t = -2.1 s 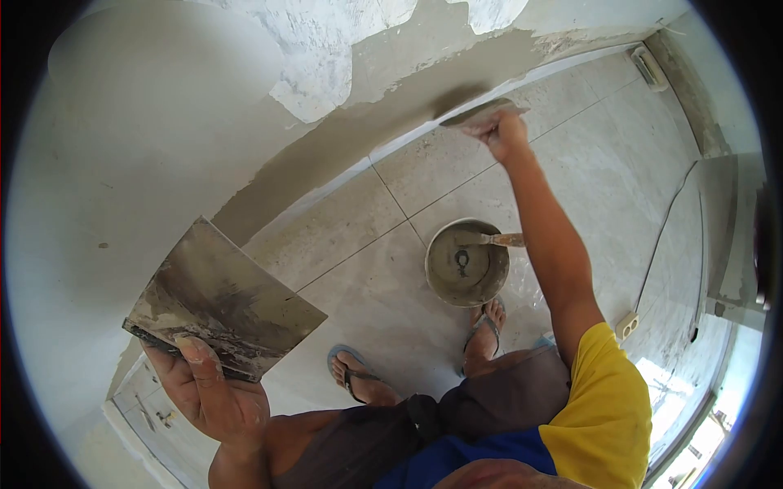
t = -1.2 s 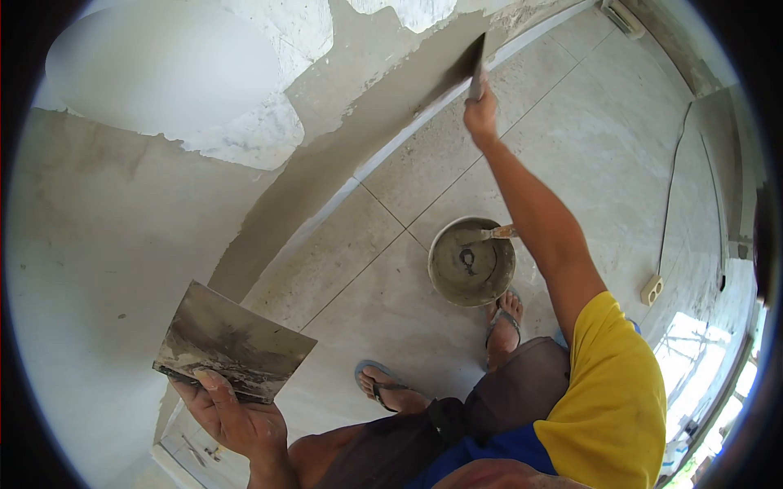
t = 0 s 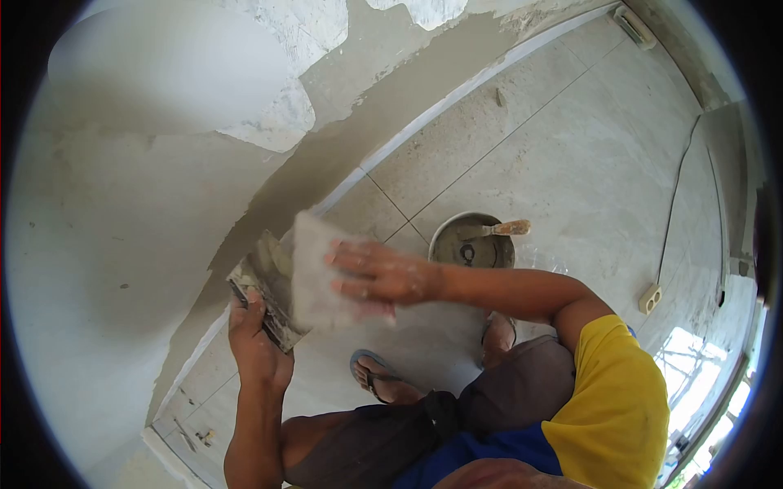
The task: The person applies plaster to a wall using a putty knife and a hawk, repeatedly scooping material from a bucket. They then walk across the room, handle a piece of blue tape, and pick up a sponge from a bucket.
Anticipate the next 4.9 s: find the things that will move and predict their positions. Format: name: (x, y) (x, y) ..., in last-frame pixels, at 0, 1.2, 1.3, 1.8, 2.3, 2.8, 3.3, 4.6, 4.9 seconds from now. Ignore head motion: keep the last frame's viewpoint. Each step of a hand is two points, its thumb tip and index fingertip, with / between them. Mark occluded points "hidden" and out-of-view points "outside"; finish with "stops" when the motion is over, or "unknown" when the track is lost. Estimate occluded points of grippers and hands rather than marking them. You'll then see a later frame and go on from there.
square metal scraper with black grip: (267, 286) (226, 316) (225, 316) (244, 310) (231, 302) (321, 308) (334, 324) (386, 348) (386, 348)
red and white plastic plaster spreader: (333, 274) (316, 216) (297, 247) (295, 322) (336, 265) (358, 240) (278, 155) (315, 180) (317, 232)
left hand: (260, 292)/(266, 267) (197, 329)/(198, 298) (197, 328)/(198, 299) (236, 315)/(239, 292) (228, 345)/(202, 313) (324, 332)/(322, 320) (326, 337)/(326, 330) (373, 353)/(365, 345) (373, 354)/(364, 346)
right hand: (370, 307)/(334, 280) (326, 248)/(319, 215) (320, 269)/(302, 241) (329, 331)/(291, 315) (373, 262)/(342, 247) (400, 238)/(360, 221) (288, 135)/(287, 132) (316, 227)/(314, 185) (329, 272)/(323, 238)

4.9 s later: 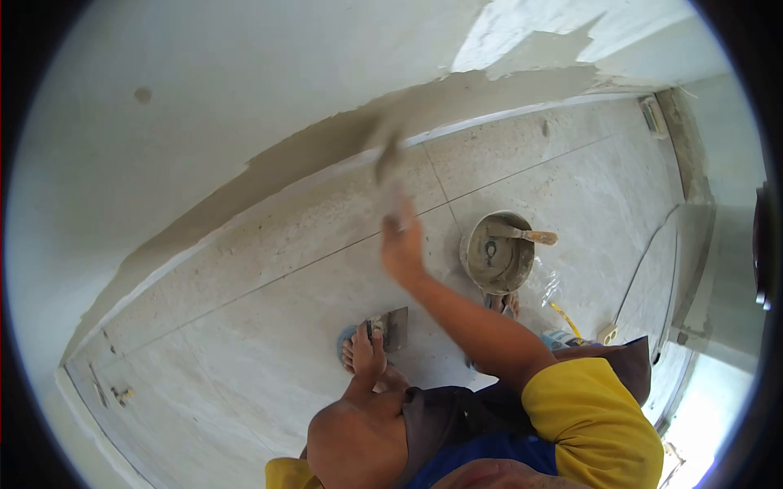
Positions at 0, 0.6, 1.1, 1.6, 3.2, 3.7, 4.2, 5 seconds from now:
square metal scraper with black grip: (390, 329) (380, 330) (393, 324) (394, 326) hidden hidden hidden (274, 275)
red and white plastic plaster spreader: (391, 175) (330, 189) (375, 152) (428, 141) (263, 249) (223, 282) (269, 207) (305, 298)
right hand: (386, 225)/(396, 184) (320, 228)/(329, 186) (381, 147)/(382, 134) (404, 176)/(415, 155) (252, 277)/(254, 253) (235, 288)/(222, 274) (307, 207)/(273, 206) (353, 295)/(312, 286)

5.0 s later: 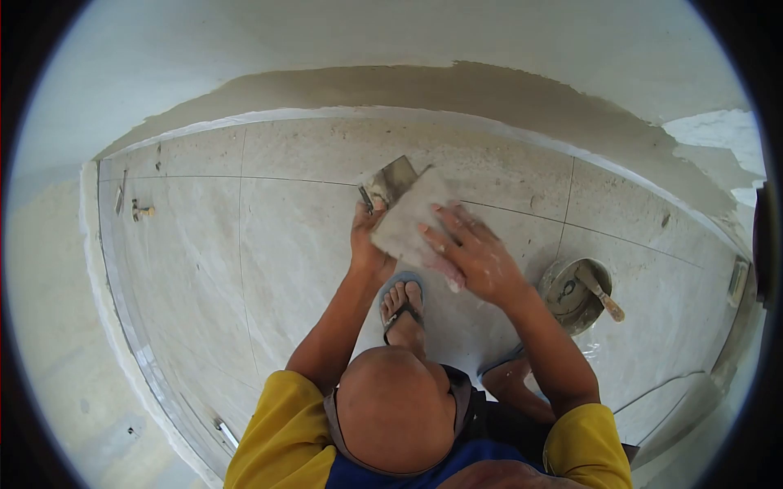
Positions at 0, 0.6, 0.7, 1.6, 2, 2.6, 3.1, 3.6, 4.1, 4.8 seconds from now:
square metal scraper with black grip: (391, 182) (349, 235) (353, 241) (457, 284) (442, 291) (452, 289) (442, 293) (454, 286) (449, 288) (441, 291)
red and white plastic plaster spreader: (420, 222) (406, 204) (381, 173) (321, 113) (521, 142) (337, 113) (516, 125) (388, 147) (499, 132) (578, 164)
left hand: (379, 204)/(386, 196) (345, 252)/(334, 233) (344, 259)/(338, 246) (416, 299)/(411, 283) (427, 292)/(417, 277) (419, 294)/(409, 279) (428, 294)/(416, 279) (429, 295)/(416, 280) unknown
right hand: (464, 250)/(439, 216) (450, 206)/(415, 189) (421, 185)/(392, 170) (356, 127)/(335, 112) (533, 170)/(512, 138) (365, 127)/(345, 112) (550, 162)/(522, 132) (423, 168)/(406, 150) (529, 166)/(509, 142) (584, 168)/(576, 156)

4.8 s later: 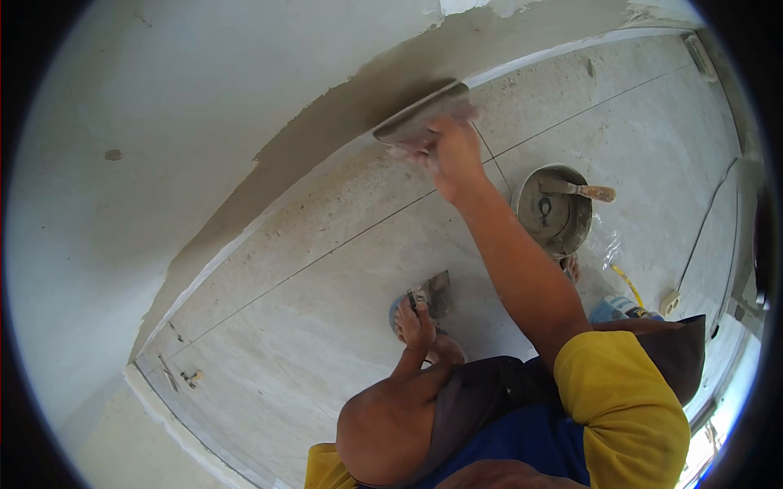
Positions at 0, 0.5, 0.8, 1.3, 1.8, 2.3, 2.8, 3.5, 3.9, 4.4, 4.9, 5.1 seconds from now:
square metal scraper with black grip: (432, 295) (434, 295) (433, 294) (422, 304) (434, 207) (601, 58) (583, 144) (573, 161) (561, 166) (543, 160) (548, 130) (581, 113)
red and white plastic plaster spreader: (425, 120) (514, 93) (443, 91) (289, 257) (552, 151) (608, 97) (628, 59) (632, 44) (597, 53) (594, 49) (608, 117) (599, 129)
left hand: (422, 302)/(408, 296) (422, 304)/(410, 297) (422, 304)/(408, 296) (399, 294)/(393, 284) (425, 203)/(419, 165) (619, 75)/(572, 19) (587, 139)/(560, 100) (586, 158)/(539, 124) (566, 162)/(529, 129) (544, 147)/(514, 128) (547, 115)/(526, 92) (584, 110)/(553, 75)
right hand: (429, 119)/(419, 114) (487, 121)/(501, 98) (423, 133)/(449, 88) (325, 287)/(297, 252) (568, 203)/(543, 174) (616, 128)/(614, 107) (635, 59)/(626, 57) (620, 61)/(630, 49) (595, 82)/(603, 61) (592, 80)/(597, 56) (610, 171)/(606, 136) (607, 175)/(607, 140)

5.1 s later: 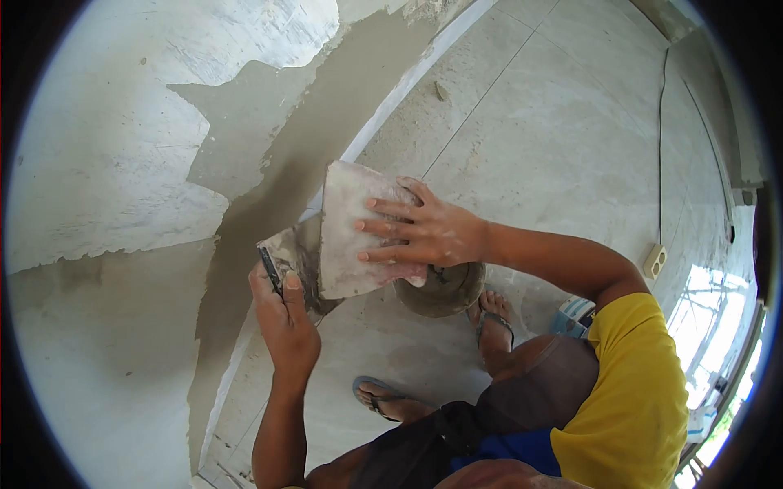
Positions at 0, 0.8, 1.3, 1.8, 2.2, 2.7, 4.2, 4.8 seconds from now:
square metal scraper with black grip: (300, 265) (260, 286) (262, 295) (271, 295) (264, 313) (275, 300) (371, 292) (391, 283)
red and white plastic plaster spreader: (367, 230) (423, 55) (445, 43) (352, 143) (419, 47) (310, 212) (434, 261) (432, 272)
left hand: (284, 276)/(266, 253) (243, 308)/(230, 287) (244, 316)/(234, 295) (255, 312)/(241, 289) (247, 328)/(233, 305) (255, 311)/(247, 289) (348, 288)/(363, 285) (370, 284)/(383, 277)
right hand: (409, 258)/(370, 242) (426, 42)/(420, 45) (444, 70)/(445, 53) (383, 175)/(374, 138) (415, 84)/(421, 51) (340, 248)/(321, 211) (462, 257)/(449, 243) (457, 287)/(455, 280)

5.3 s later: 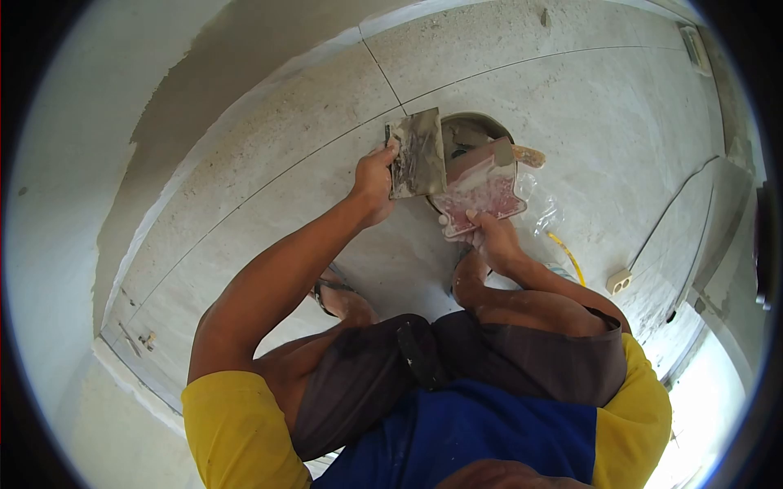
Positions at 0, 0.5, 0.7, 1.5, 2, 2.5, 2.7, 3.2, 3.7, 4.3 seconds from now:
square metal scraper with black grip: (416, 154) (405, 165) (413, 157) (425, 184) (382, 146) (407, 143) (407, 149) (390, 127) (406, 118) (436, 178)
red and white plastic plaster spreader: (478, 189) (508, 168) (467, 203) (466, 173) (492, 158) (441, 170) (442, 190) (489, 156) (492, 134) (489, 183)
left hand: (394, 142)/(411, 140) (382, 152)/(399, 155) (395, 146)/(412, 151) (409, 156)/(406, 161) (362, 130)/(372, 131) (390, 135)/(414, 135) (392, 139)/(418, 141) (365, 127)/(377, 131) (376, 114)/(386, 111) (418, 157)/(416, 152)
right hand: (472, 213)/(459, 205) (498, 203)/(493, 175) (486, 220)/(475, 182) (498, 217)/(488, 187) (520, 180)/(511, 166) (477, 184)/(461, 176) (480, 198)/(475, 199) (525, 174)/(513, 156) (517, 170)/(502, 151) (521, 218)/(503, 200)

